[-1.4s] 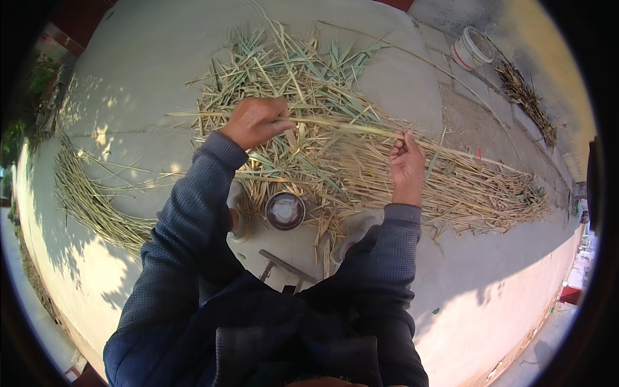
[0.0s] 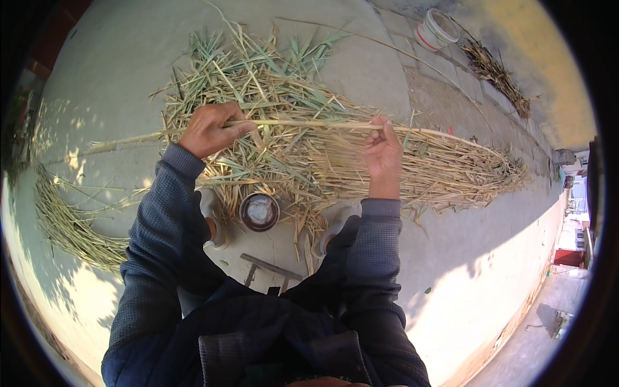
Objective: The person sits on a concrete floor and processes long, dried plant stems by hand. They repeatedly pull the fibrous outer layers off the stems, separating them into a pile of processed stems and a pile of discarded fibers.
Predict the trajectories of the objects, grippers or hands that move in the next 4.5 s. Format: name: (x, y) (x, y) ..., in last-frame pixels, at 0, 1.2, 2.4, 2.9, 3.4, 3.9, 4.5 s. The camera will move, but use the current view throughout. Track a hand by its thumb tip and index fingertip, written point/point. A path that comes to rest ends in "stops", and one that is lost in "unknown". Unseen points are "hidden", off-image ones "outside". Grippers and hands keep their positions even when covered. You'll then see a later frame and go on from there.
long reed stalk: (314, 124) (357, 125) (336, 129) (331, 128) (337, 130) (316, 129) (320, 127)
left hand: (253, 130)/(238, 126) (289, 135)/(283, 133) (305, 137)/(298, 129) (298, 133)/(287, 128) (302, 137)/(292, 129) (272, 93)/(267, 92) (303, 134)/(292, 130)
right hand: (388, 122)/(381, 119) (345, 119)/(333, 119) (366, 121)/(356, 129) (355, 129)/(355, 125) (367, 125)/(365, 127) (364, 127)/(359, 125) (344, 130)/(341, 123)

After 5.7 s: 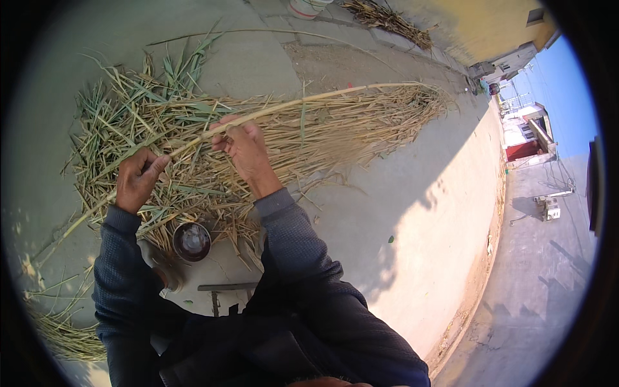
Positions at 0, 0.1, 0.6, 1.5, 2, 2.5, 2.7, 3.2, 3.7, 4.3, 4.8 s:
long reed stalk: (198, 139) (204, 138) (203, 136) (175, 126) (183, 137) (189, 142) (196, 141) (200, 137) (189, 139) (175, 133) (177, 143)
left hand: (166, 159)/(157, 169) (162, 159)/(153, 174) (161, 161)/(155, 172) (157, 152)/(147, 156) (122, 174)/(117, 183) (168, 159)/(163, 161) (169, 159)/(162, 160) (157, 159)/(147, 168) (152, 160)/(146, 169) (150, 157)/(145, 159) (136, 168)/(130, 178)
right hand: (230, 126)/(223, 120) (226, 128)/(218, 121) (236, 113)/(227, 120) (196, 154)/(196, 154) (275, 101)/(268, 96) (224, 119)/(218, 122) (226, 119)/(219, 125) (238, 113)/(230, 122) (222, 121)/(212, 122) (232, 128)/(228, 135) (252, 105)/(248, 98)

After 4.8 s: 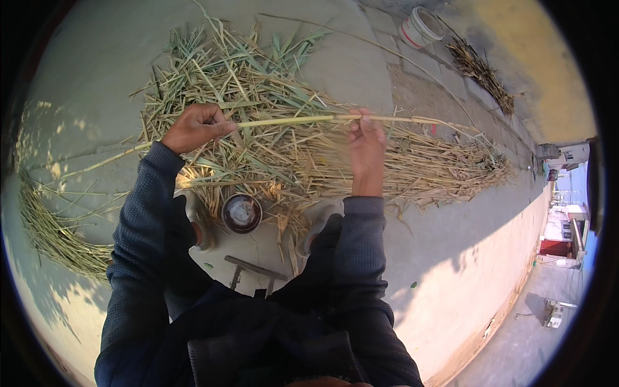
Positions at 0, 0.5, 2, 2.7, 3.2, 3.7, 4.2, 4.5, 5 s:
long reed stalk: (285, 121) (288, 123) (276, 121) (287, 122) (283, 114) (281, 120) (277, 124) (263, 127) (253, 127)
left hand: (234, 126)/(221, 132) (244, 134)/(229, 132) (248, 128)/(241, 132) (268, 127)/(263, 125) (268, 120)/(262, 122) (243, 123)/(232, 130) (278, 131)/(275, 123) (254, 99)/(249, 96) (257, 130)/(249, 121)
right hand: (367, 116)/(363, 108) (376, 121)/(372, 120) (339, 126)/(339, 125) (310, 125)/(308, 123) (272, 154)/(265, 149) (359, 116)/(356, 108) (315, 119)/(310, 118) (325, 120)/(319, 126) (334, 117)/(329, 125)

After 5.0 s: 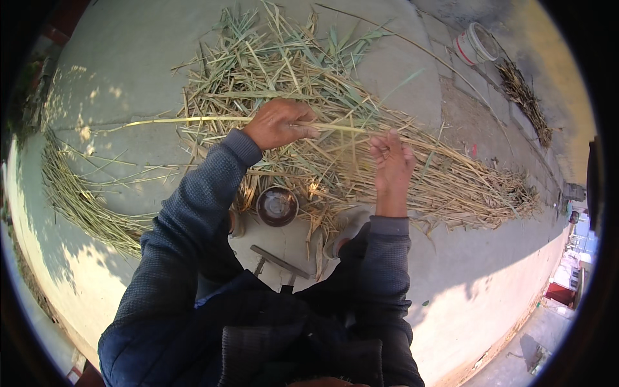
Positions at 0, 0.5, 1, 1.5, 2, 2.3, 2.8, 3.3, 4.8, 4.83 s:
long reed stalk: (309, 126) (311, 130) (306, 128) (308, 130) (319, 134) (321, 136) (318, 130) (325, 131) (353, 132) (346, 130)
left hand: (315, 130)/(307, 118) (301, 98)/(294, 103) (325, 128)/(317, 126) (326, 139)/(320, 132) (290, 86)/(286, 95) (316, 139)/(311, 131) (315, 127)/(309, 127) (313, 138)/(304, 134) (316, 132)/(309, 128) (314, 131)/(307, 127)
right hand: (394, 130)/(388, 137) (397, 131)/(391, 133) (400, 131)/(393, 131) (399, 130)/(392, 131) (406, 136)/(400, 130) (409, 137)/(404, 132) (409, 133)/(401, 141) (411, 133)/(403, 141) (410, 140)/(404, 138) (402, 138)/(395, 136)

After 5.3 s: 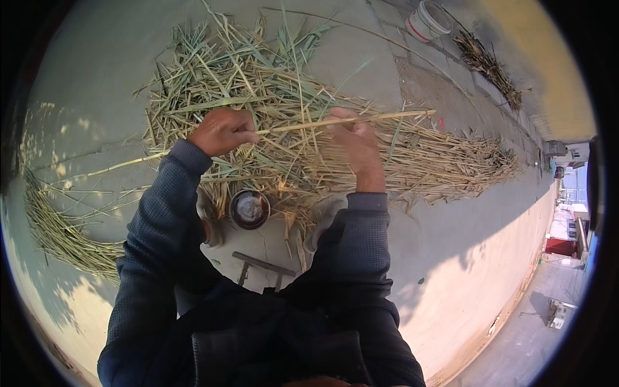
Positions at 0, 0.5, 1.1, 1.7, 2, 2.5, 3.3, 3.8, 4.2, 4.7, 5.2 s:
long reed stalk: (266, 132) (251, 134) (245, 139) (248, 133) (252, 130) (249, 129) (240, 121) (237, 129) (235, 124) (232, 144) (235, 151)
left hand: (256, 140)/(246, 134) (283, 141)/(275, 132) (229, 91)/(219, 87) (272, 134)/(265, 132) (274, 132)/(267, 131) (297, 128)/(288, 121) (283, 119)/(264, 126) (320, 135)/(314, 121) (304, 85)/(294, 84) (304, 135)/(299, 130) (260, 85)/(256, 90)
right hand: (332, 124)/(330, 117) (348, 112)/(345, 112) (364, 117)/(361, 121) (359, 116)/(353, 113) (362, 112)/(356, 117) (348, 110)/(340, 122) (386, 116)/(378, 110) (367, 117)/(362, 122) (361, 122)/(355, 128) (363, 115)/(358, 116) (356, 117)/(354, 115)

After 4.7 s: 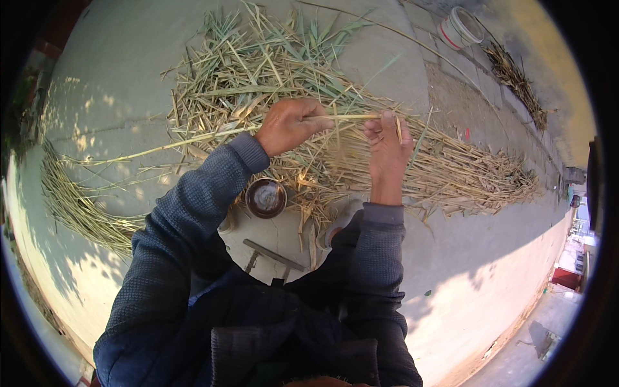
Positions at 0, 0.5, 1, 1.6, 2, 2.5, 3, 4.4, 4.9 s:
long reed stalk: (253, 128) (256, 136) (246, 134) (250, 124) (207, 132) (150, 128) hidden hidden hidden
left hand: (328, 126)/(322, 121) (286, 72)/(283, 77) (324, 131)/(318, 119) (294, 68)/(280, 61) (319, 122)/(303, 116) (282, 124)/(273, 113) (131, 237)/(127, 223) (267, 204)/(272, 205) (299, 123)/(304, 116)
right hand: (388, 112)/(383, 113) (381, 114)/(380, 112) (382, 113)/(382, 115) (377, 114)/(377, 117) (391, 112)/(387, 116) (383, 125)/(383, 126) (357, 151)/(362, 145) (320, 210)/(329, 199) (347, 186)/(349, 181)

